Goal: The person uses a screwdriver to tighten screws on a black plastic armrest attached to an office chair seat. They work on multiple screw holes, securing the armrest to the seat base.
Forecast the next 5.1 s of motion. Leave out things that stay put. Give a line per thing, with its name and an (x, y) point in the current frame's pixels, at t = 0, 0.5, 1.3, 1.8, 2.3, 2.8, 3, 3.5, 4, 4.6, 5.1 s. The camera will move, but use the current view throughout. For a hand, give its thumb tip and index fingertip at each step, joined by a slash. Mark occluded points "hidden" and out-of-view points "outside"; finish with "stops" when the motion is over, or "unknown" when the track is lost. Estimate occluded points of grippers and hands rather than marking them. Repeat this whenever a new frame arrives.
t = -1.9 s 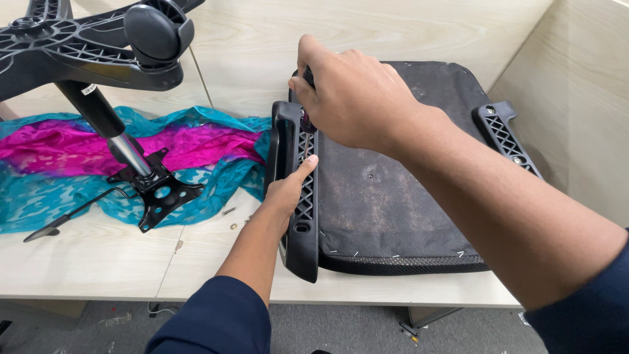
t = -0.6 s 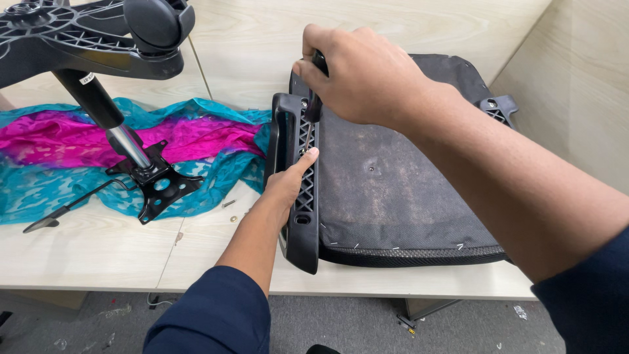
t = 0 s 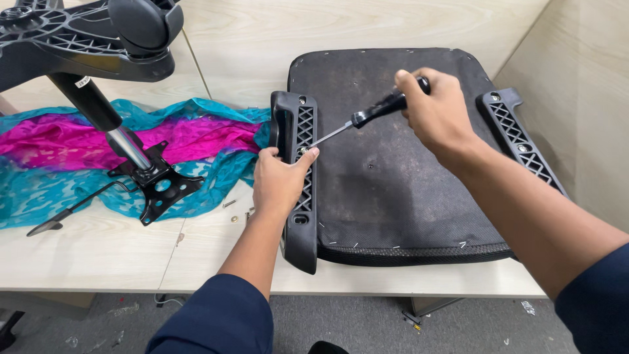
black-handled screwdriver: (366, 116) (387, 144) (389, 142) (384, 143) (383, 143) (382, 145) (382, 144) (383, 144) (383, 143) (382, 137) (379, 137)
left hand: (316, 152)/(272, 152) (312, 152)/(305, 144) (309, 150)/(303, 147) (310, 142)/(297, 149) (309, 148)/(302, 148) (305, 142)/(293, 144) (308, 142)/(293, 141) (308, 145)/(302, 146) (300, 127)/(284, 140) (313, 157)/(318, 170) (313, 156)/(320, 172)
right hand: (402, 73)/(397, 96) (432, 117)/(421, 133) (431, 117)/(423, 136) (425, 120)/(418, 137) (425, 120)/(418, 139) (423, 121)/(418, 141) (424, 121)/(418, 140) (423, 121)/(417, 141) (424, 120)/(425, 129) (404, 140)/(425, 106) (384, 152)/(384, 135)

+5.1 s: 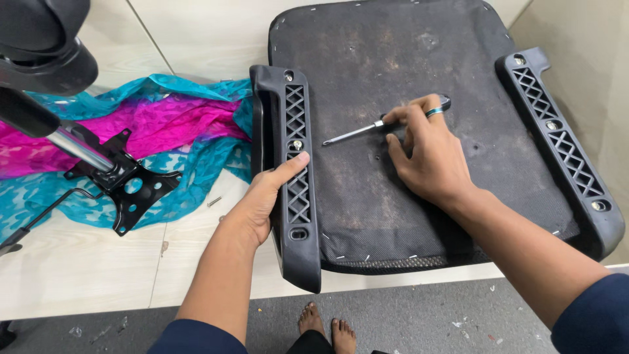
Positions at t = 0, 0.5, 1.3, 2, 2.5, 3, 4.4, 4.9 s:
right hand: (393, 144)/(392, 123) (306, 138)/(306, 126) (285, 151)/(308, 150) (294, 152)/(312, 153) (291, 148)/(306, 149) (286, 148)/(301, 143) (290, 151)/(312, 149) (293, 149)/(313, 149)

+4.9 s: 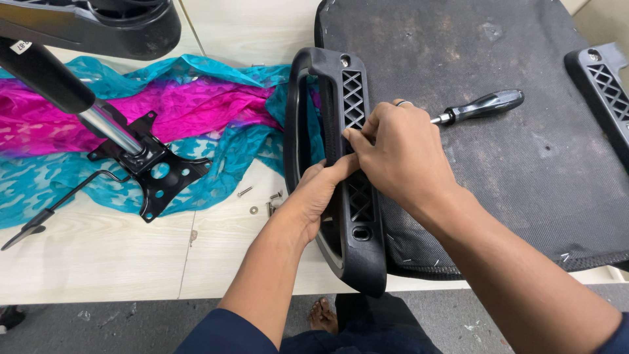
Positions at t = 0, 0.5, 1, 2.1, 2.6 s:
left hand: (360, 152)/(365, 167) (360, 153)/(363, 165) (359, 153)/(366, 166) (362, 150)/(358, 161) (359, 139)/(353, 122)
right hand: (352, 137)/(371, 138) (353, 139)/(365, 136) (358, 138)/(366, 136) (367, 123)/(366, 113) (367, 121)/(365, 119)

